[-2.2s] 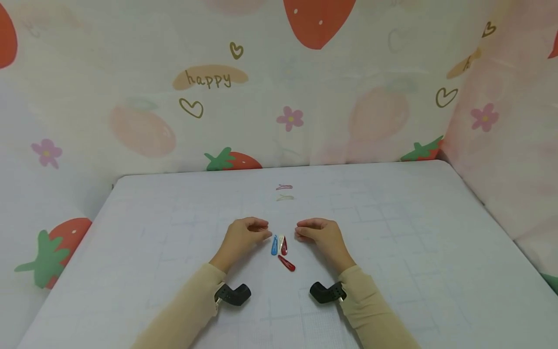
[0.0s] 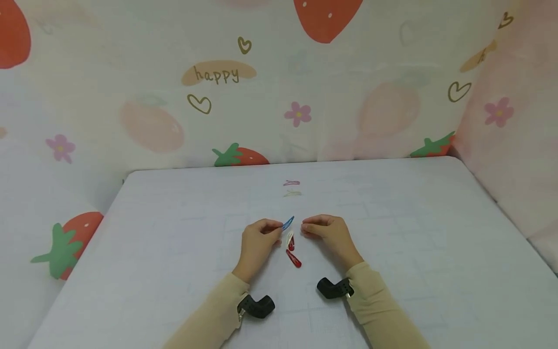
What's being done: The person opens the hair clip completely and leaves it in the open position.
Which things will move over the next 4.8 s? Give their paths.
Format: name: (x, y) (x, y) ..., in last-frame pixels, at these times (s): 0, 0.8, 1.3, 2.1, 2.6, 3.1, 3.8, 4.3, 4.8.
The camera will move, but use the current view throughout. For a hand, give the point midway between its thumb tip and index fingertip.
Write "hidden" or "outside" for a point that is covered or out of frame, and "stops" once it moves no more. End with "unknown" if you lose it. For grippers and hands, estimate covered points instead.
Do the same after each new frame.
blue hair clip: (288, 224) (301, 222) (302, 222) (294, 224) stops
left hand: (280, 224) (292, 224) (287, 218) (285, 219) stops

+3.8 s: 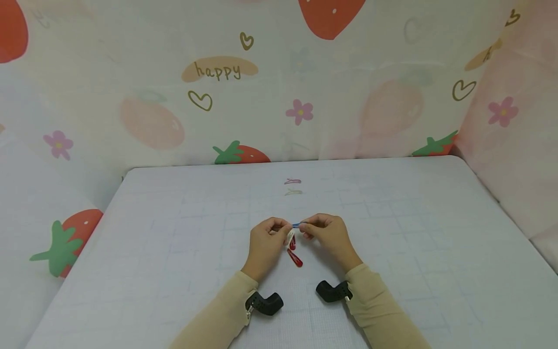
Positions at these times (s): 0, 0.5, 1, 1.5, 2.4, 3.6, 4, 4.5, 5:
blue hair clip: (296, 225) (294, 225) (295, 224) (295, 223) (295, 221) (296, 221) (297, 217) (297, 202) (297, 202)
left hand: (288, 223) (286, 222) (287, 222) (286, 219) (286, 220) (286, 221) (285, 215) (285, 202) (286, 201)
right hand: (296, 222) (294, 222) (294, 221) (294, 219) (296, 217) (296, 217) (300, 215) (305, 214) (306, 214)

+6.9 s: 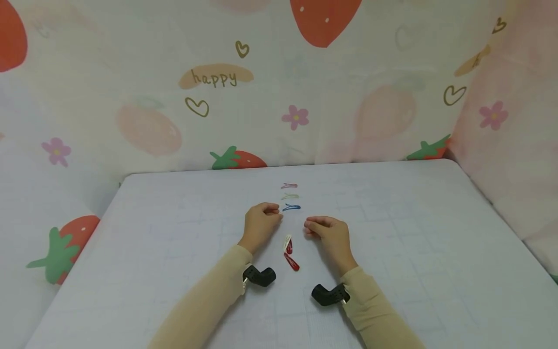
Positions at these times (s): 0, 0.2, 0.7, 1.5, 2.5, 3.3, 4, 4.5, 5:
cream hair clip: (287, 242) (287, 242) (287, 242) (287, 239) (291, 241) (292, 230) stops
left hand: (278, 210) (278, 216) (279, 230) (283, 237) (285, 239) (286, 230) (282, 224) stops
right hand: (302, 218) (302, 218) (300, 219) (298, 221) (297, 222) (292, 220) (288, 225) stops

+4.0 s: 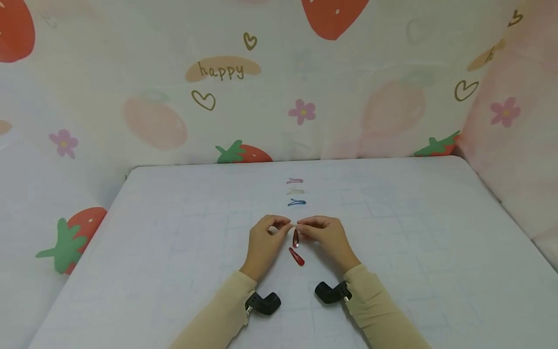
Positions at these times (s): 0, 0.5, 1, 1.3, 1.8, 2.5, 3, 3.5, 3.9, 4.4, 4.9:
right hand: (293, 221) (293, 220) (294, 221) (293, 221) (293, 222) (294, 220) (294, 221) (294, 219) (295, 217) (297, 215) (306, 211)

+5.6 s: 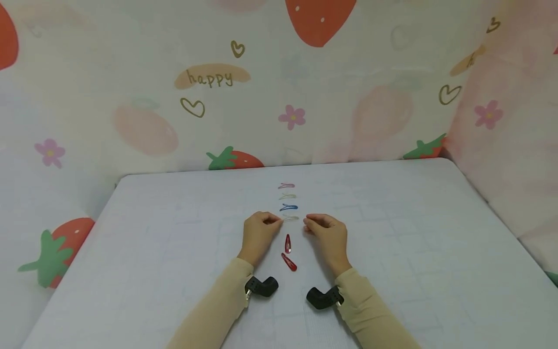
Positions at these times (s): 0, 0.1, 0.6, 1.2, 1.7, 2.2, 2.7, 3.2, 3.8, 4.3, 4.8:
left hand: (279, 218) (279, 218) (279, 219) (281, 230) (286, 239) (285, 237) (282, 231) (286, 238) stops
right hand: (301, 215) (301, 215) (301, 215) (301, 215) (299, 215) (299, 221) (293, 234) (288, 238) (289, 240) (289, 239) (294, 237)

